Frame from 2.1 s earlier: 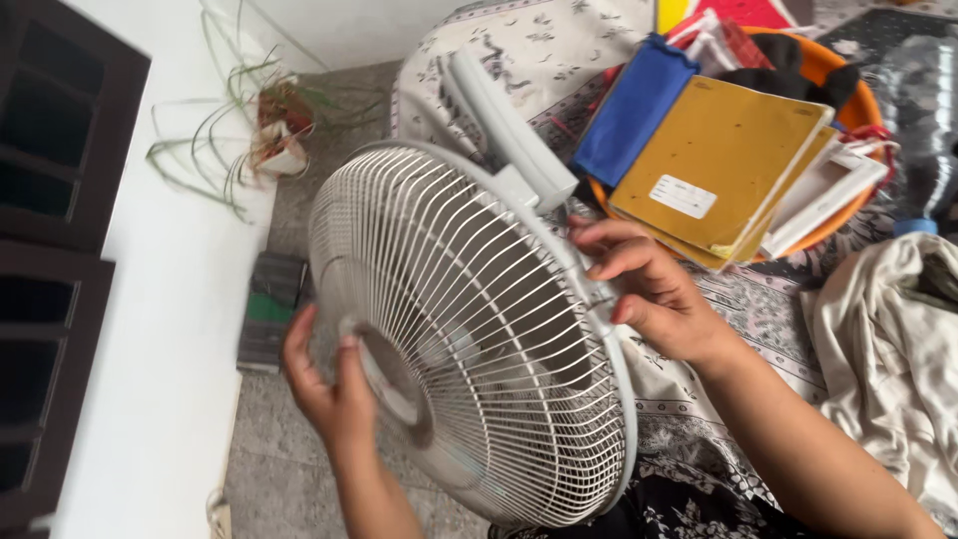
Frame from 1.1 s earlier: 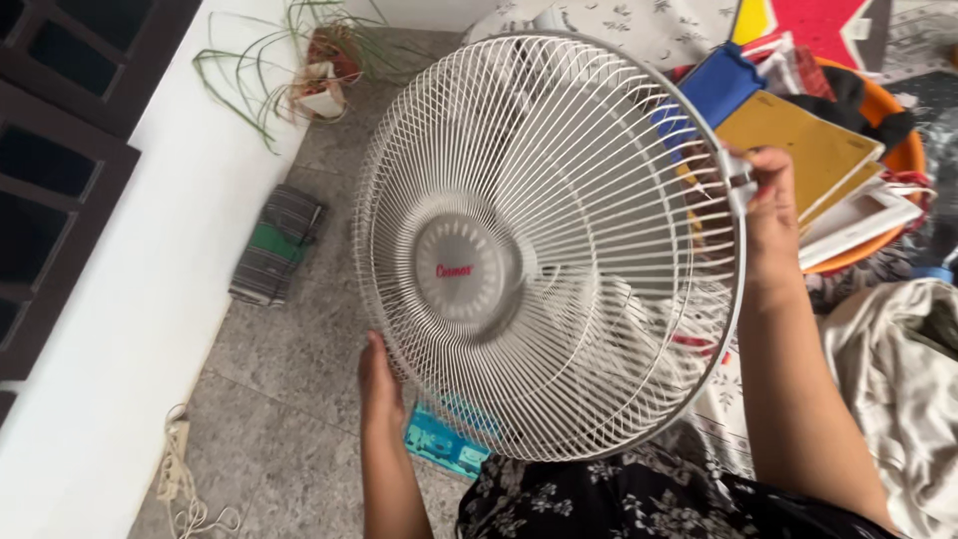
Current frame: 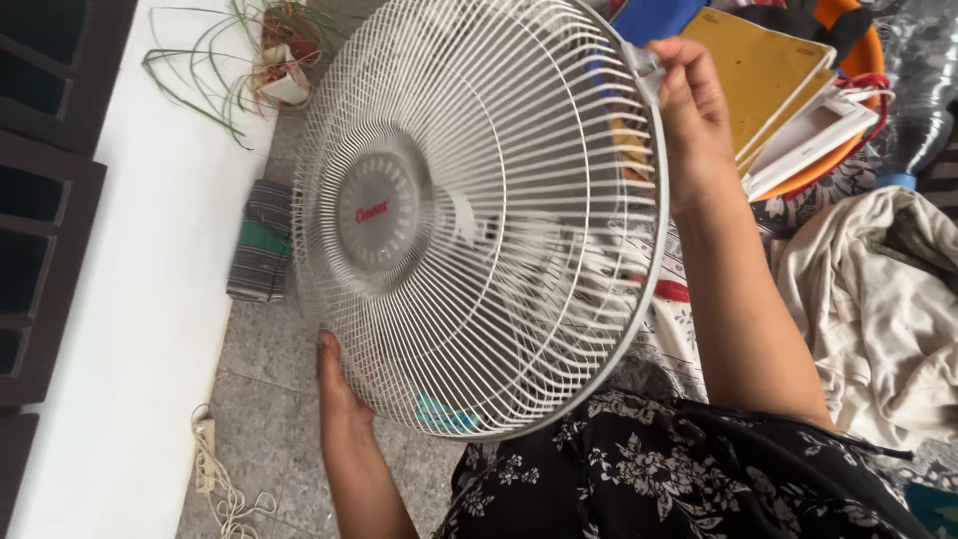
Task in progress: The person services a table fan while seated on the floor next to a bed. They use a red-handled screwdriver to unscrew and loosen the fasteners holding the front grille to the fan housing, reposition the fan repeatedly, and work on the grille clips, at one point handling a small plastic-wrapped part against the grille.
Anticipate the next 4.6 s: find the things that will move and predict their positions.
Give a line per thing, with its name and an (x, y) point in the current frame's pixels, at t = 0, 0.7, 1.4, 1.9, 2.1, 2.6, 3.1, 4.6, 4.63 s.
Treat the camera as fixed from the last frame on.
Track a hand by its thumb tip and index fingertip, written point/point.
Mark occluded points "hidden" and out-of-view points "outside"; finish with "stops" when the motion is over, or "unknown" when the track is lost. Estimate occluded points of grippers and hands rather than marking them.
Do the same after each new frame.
white table fan: (479, 210) (465, 230) (433, 221) (430, 215) (434, 213) (437, 224) (436, 219) (441, 159) (443, 157)
left hand: (321, 335)/(337, 327) (326, 287)/(359, 275) (330, 267)/(311, 261) (526, 275)/(495, 108) (505, 243)/(497, 131) (507, 226)/(499, 132) (507, 203)/(501, 128) (493, 189)/(486, 142) (494, 188)/(487, 141)
right hand: (675, 70)/(660, 55) (628, 239)/(634, 194) (514, 205)/(523, 168) (500, 183)/(511, 148) (499, 179)/(510, 143) (509, 190)/(513, 143) (511, 189)/(516, 150) outside outside

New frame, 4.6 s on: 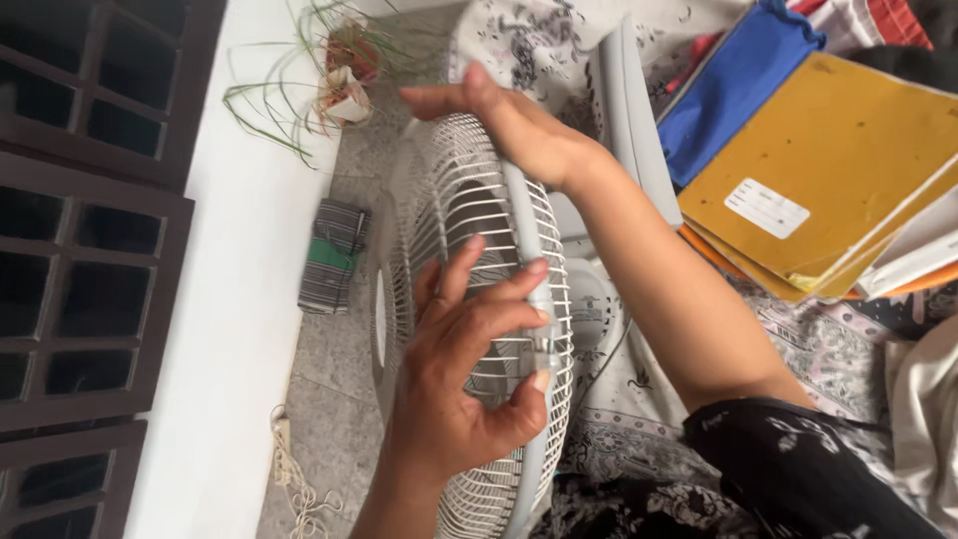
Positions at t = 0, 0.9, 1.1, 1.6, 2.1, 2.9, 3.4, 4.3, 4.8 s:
white table fan: (482, 314) (504, 350) (505, 369) (490, 388) (461, 400) (446, 394) (436, 388) stops
red-handled screwdriver: (753, 419) (753, 419) (746, 409) (771, 418) (588, 500) (558, 474) (564, 478) (565, 471) (548, 487)
left hand: (538, 371)/(531, 320) (532, 329)/(543, 282) (529, 333)/(543, 286) (530, 333)/(545, 287) (525, 336)/(539, 289) (526, 351)/(534, 301) (527, 351)/(535, 301) unknown
right hand: (477, 75)/(414, 101) (670, 294)/(679, 280) (746, 420)/(759, 392) (760, 413)/(791, 393) (612, 482)/(649, 511) (570, 470)/(618, 491) (578, 481)/(631, 509) (570, 491)/(635, 506) (559, 486)/(604, 506)

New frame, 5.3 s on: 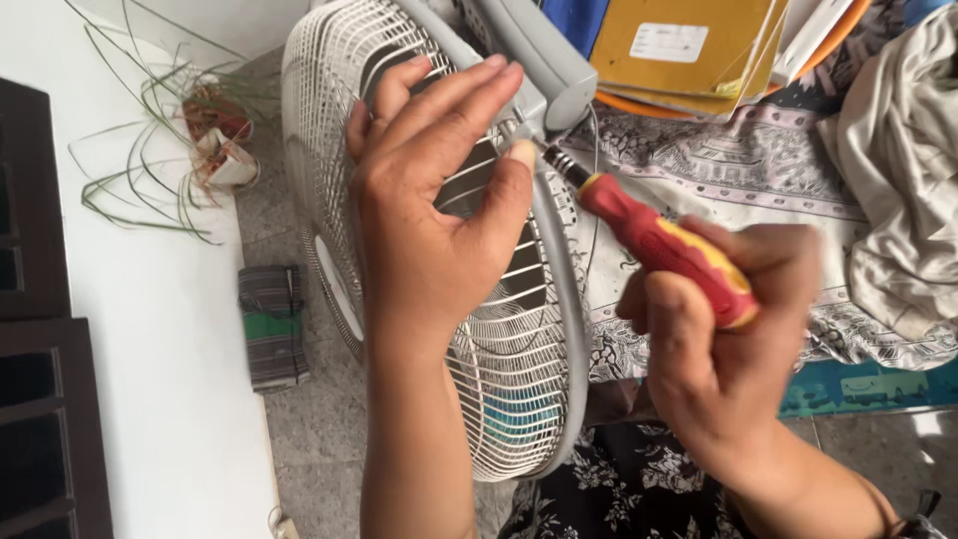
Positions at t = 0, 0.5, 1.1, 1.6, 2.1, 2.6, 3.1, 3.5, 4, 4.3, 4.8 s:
white table fan: (440, 237) (424, 231) (398, 237) (406, 241) (415, 239) (412, 234) (415, 236) stops
red-handled screwdriver: (641, 232) (613, 257) (614, 257) (600, 235) (628, 244) (611, 255) (601, 245) (607, 260) (599, 244) (600, 260) (580, 243)
left hand: (529, 154)/(520, 80) (528, 156)/(520, 82) (532, 147)/(528, 74) (532, 148)/(529, 76) (529, 157)/(530, 84) (524, 163)/(527, 84) (524, 164)/(523, 89) (524, 167)/(523, 93) (534, 197)/(516, 92) (525, 197)/(519, 92) (522, 196)/(517, 94)
right hand: (674, 279)/(715, 245) (603, 311)/(694, 259) (589, 312)/(647, 259) (613, 261)/(610, 265) (626, 271)/(668, 243) (598, 304)/(631, 254) (604, 267)/(616, 245) (597, 290)/(656, 255) (604, 263)/(621, 242) (576, 291)/(630, 246) (592, 265)/(607, 242)

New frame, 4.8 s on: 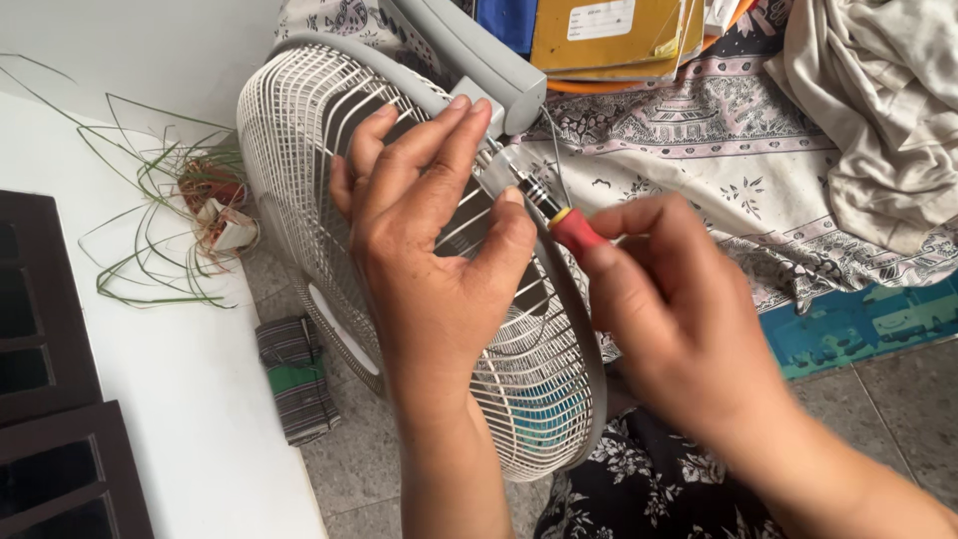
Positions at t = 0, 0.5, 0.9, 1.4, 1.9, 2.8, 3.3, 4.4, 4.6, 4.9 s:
white table fan: (427, 255) (422, 250) (411, 246) (430, 244) (433, 238) (444, 246) stops
red-handled screwdriver: (578, 235) (605, 235) (605, 231) (608, 239) (593, 251) (589, 264) (599, 262) (605, 256) (589, 265) (602, 253)
right hand: (593, 253)/(603, 229) (604, 266)/(640, 233) (624, 195)/(602, 208) (607, 257)/(647, 227) (621, 235)/(581, 248) (627, 300)/(645, 243) (604, 288)/(641, 238) (603, 295)/(648, 243) (584, 297)/(625, 227) (603, 287)/(641, 240)

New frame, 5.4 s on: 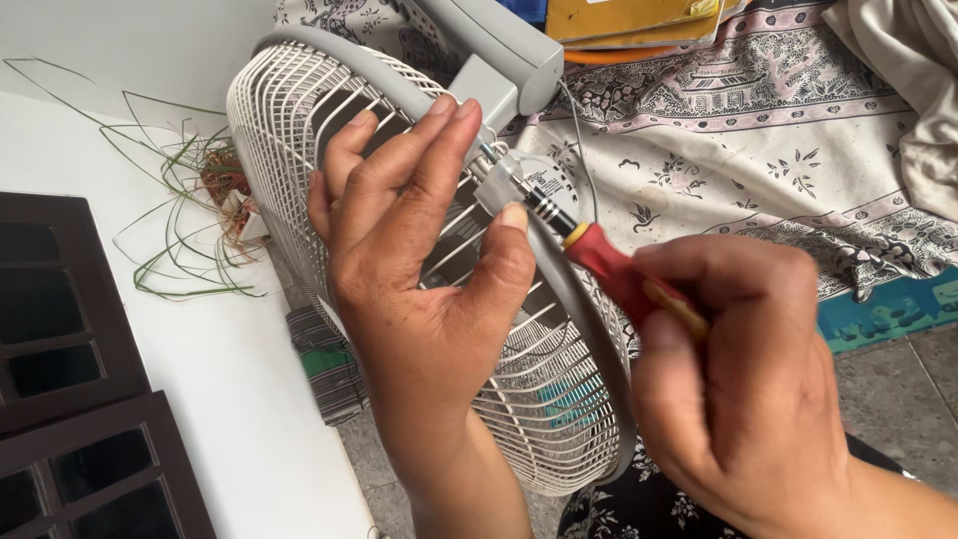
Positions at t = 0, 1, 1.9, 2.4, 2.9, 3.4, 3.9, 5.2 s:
white table fan: (434, 258) (423, 268) (391, 289) (389, 278) (397, 271) (377, 268) (378, 264) (382, 254)
red-handled screwdriver: (614, 273) (645, 259) (660, 216) (663, 232) (584, 202) (554, 160) (529, 150) (588, 172)
left hand: (523, 213)/(473, 118) (521, 208)/(477, 110) (531, 190)/(476, 74) (530, 178)/(485, 78) (489, 144)/(431, 36) (416, 103)/(363, 24) (424, 104)/(368, 15) (478, 121)/(411, 12)
right hand: (674, 315)/(696, 258) (639, 281)/(718, 221) (717, 251)/(686, 213) (664, 277)/(723, 223) (627, 236)/(641, 167) (575, 191)/(616, 98) (551, 168)/(582, 149) (620, 216)/(606, 149)

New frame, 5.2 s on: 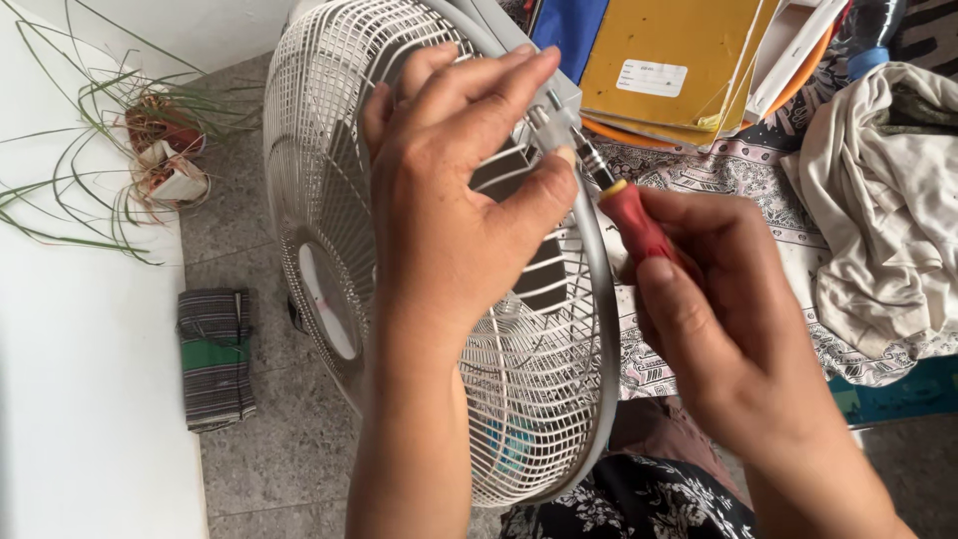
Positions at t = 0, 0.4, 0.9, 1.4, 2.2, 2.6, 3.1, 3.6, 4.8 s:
white table fan: (443, 247) (440, 236) (435, 228) (432, 233) (439, 232) (437, 232) (441, 236) (439, 243) (417, 240)
red-handled screwdriver: (636, 228) (671, 249) (626, 230) (627, 209) (636, 156) (616, 183) (627, 222) (621, 177) (597, 123)
left hand: (567, 160)/(554, 59) (594, 174)/(580, 70) (573, 187)/(566, 84) (573, 157)/(568, 64) (615, 117)/(547, 39) (606, 130)/(547, 60) (594, 139)/(539, 63) (609, 115)/(551, 38) (484, 12)/outside
right hand: (658, 269)/(652, 214) (663, 273)/(689, 245) (631, 266)/(654, 250) (624, 222)/(644, 207) (626, 187)/(620, 172) (620, 229)/(630, 194) (628, 271)/(630, 199) (615, 204)/(627, 152) (609, 159)/(558, 50)

